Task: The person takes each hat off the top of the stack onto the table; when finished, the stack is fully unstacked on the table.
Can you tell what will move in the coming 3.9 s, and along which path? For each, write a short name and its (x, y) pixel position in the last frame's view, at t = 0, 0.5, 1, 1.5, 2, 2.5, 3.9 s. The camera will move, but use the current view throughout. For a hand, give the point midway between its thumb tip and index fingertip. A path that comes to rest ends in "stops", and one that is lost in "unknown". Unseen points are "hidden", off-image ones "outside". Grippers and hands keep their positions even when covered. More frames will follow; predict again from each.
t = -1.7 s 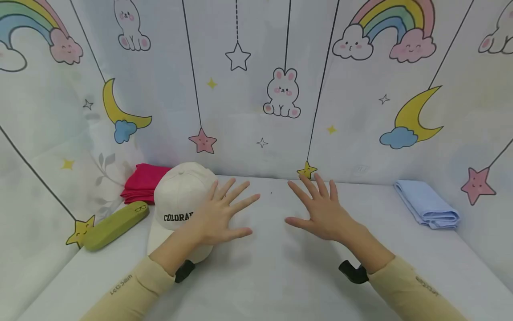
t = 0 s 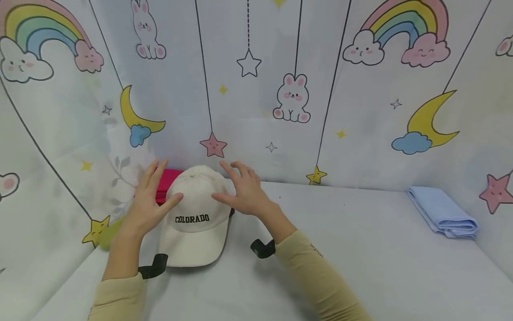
cream COLORADO baseball cap: (196, 214) (196, 214) (196, 214) (194, 213) (194, 213) (192, 209) (202, 186)
left hand: (175, 178) (170, 185) (172, 199) (172, 215) (171, 217) (166, 213) (175, 188)
right hand: (218, 179) (211, 184) (212, 191) (211, 193) (212, 190) (211, 185) (226, 158)

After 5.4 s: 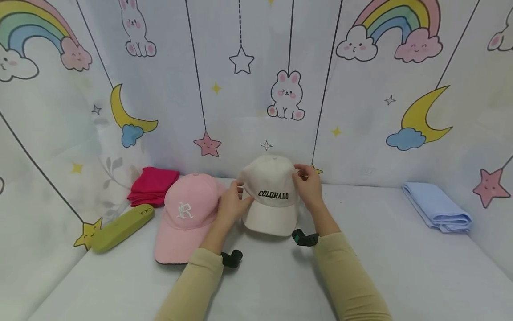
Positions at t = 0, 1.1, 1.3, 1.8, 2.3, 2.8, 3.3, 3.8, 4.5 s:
left hand: (249, 191) (249, 191) (249, 186) (239, 173) (225, 166) (202, 174) (176, 184) (168, 194) (168, 214)
right hand: (296, 171) (285, 191) (283, 193) (280, 193) (278, 192) (277, 190) (274, 179) (244, 173) (209, 195)

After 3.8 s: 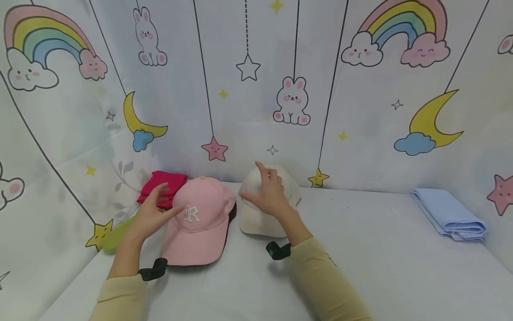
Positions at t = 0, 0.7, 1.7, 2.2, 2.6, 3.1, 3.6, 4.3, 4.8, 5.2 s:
pink baseball cap: (198, 218) (199, 219) (196, 218) (196, 206) (200, 199) (204, 191) (210, 182) (241, 175) (278, 174) (306, 175)
left hand: (176, 196) (176, 217) (176, 218) (174, 207) (176, 198) (180, 189) (186, 179) (219, 172) (256, 171) (283, 173)
right hand: (250, 177) (216, 198) (213, 199) (215, 187) (220, 180) (224, 172) (231, 164) (260, 158) (297, 156) (325, 158)

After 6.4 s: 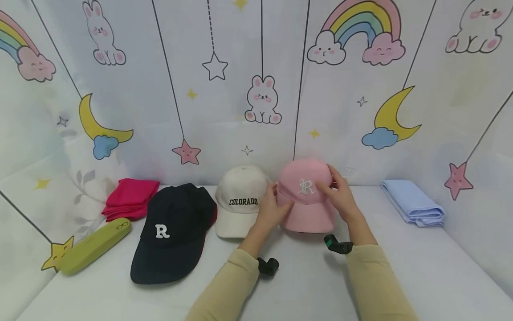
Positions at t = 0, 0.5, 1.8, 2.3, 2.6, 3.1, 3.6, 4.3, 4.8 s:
pink baseball cap: (306, 193) (306, 200) (302, 201) stops
left hand: (286, 192) (285, 198) (240, 190) (194, 189) (165, 186) (149, 192) (136, 205) (140, 217) (145, 223)
right hand: (323, 172) (322, 181) (315, 193) (317, 189) (319, 180) (305, 171) (262, 174) (212, 183) (192, 199)

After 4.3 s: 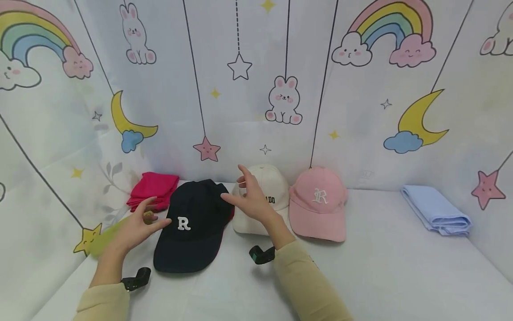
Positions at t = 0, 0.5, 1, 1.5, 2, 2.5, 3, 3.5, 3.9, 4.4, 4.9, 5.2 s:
black baseball cap with white R: (192, 225) (192, 225) (190, 225) (190, 225) (192, 219) (192, 207) (201, 201) (208, 195) (222, 190) (253, 185) (285, 180) (304, 181)
left hand: (164, 210) (168, 215) (169, 220) (167, 224) (165, 217) (168, 202) (173, 193) (179, 187) (189, 185) (218, 179) (252, 175) (272, 175)
right hand: (232, 180) (213, 194) (209, 209) (205, 212) (205, 202) (212, 190) (219, 181) (226, 174) (235, 169) (262, 163) (297, 162) (318, 163)

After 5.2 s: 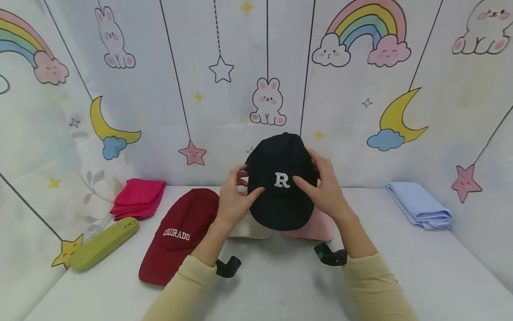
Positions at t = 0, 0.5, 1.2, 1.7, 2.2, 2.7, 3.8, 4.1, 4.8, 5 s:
black baseball cap with white R: (281, 182) (324, 178) (369, 185) (372, 200) (366, 205) (363, 205) (358, 203) stops
left hand: (257, 177) (300, 175) (345, 180) (351, 196) (350, 204) (333, 213) (231, 207) (204, 197) (166, 205) (164, 209)
right hand: (301, 163) (346, 157) (397, 162) (395, 174) (385, 187) (382, 200) (377, 200) (377, 199) (379, 181) (365, 174)

